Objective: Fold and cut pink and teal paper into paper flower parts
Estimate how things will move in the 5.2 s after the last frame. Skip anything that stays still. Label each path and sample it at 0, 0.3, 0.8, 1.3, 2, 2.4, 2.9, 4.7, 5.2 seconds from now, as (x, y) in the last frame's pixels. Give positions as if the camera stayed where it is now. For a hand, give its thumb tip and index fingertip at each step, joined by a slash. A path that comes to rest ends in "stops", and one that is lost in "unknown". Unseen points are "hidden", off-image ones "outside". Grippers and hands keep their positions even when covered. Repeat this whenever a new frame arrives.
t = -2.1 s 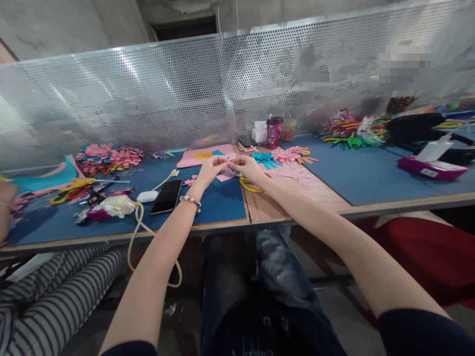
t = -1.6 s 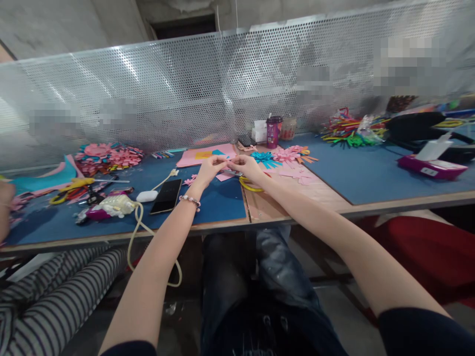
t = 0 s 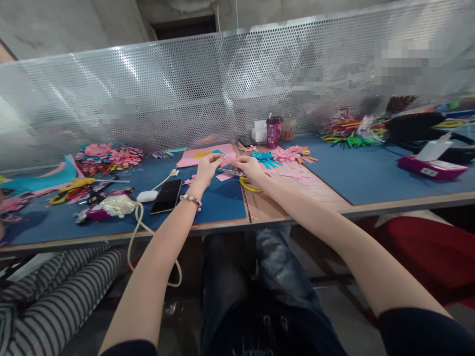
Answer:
yellow and red handled scissors: (242, 178) (242, 178) (242, 178) (242, 178) (242, 178) (242, 178) (242, 178) (242, 175) (244, 166)
right hand: (228, 162)/(232, 166) (230, 160)/(230, 163) (231, 158)/(232, 161) (227, 163)/(228, 168) (224, 166)/(225, 170) (223, 168)/(224, 172) (222, 166)/(227, 171) (247, 182)/(251, 181) unknown

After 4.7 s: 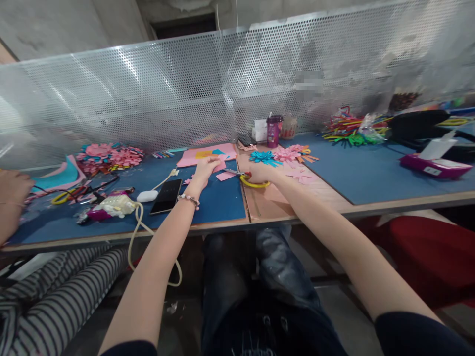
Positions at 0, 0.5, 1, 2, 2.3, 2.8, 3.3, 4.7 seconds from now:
yellow and red handled scissors: (242, 175) (244, 165) (246, 154) (239, 161) stops
left hand: (221, 162)/(220, 161) (223, 162)/(223, 161) (222, 161)/(221, 158) (216, 155)/(215, 154) stops

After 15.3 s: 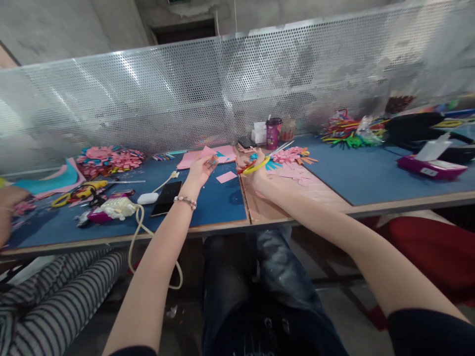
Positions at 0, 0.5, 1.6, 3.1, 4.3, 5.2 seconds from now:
folded pink paper piece: (207, 152) (206, 152) (270, 157) hidden hidden hidden
small pink paper square: (226, 177) (226, 177) hidden (241, 155) (244, 163) (241, 160)
left hand: (212, 157)/(209, 154) (206, 153)/(205, 153) (269, 155)/(267, 156) (239, 152)/(239, 152) (247, 164)/(245, 163) (240, 164)/(238, 162)

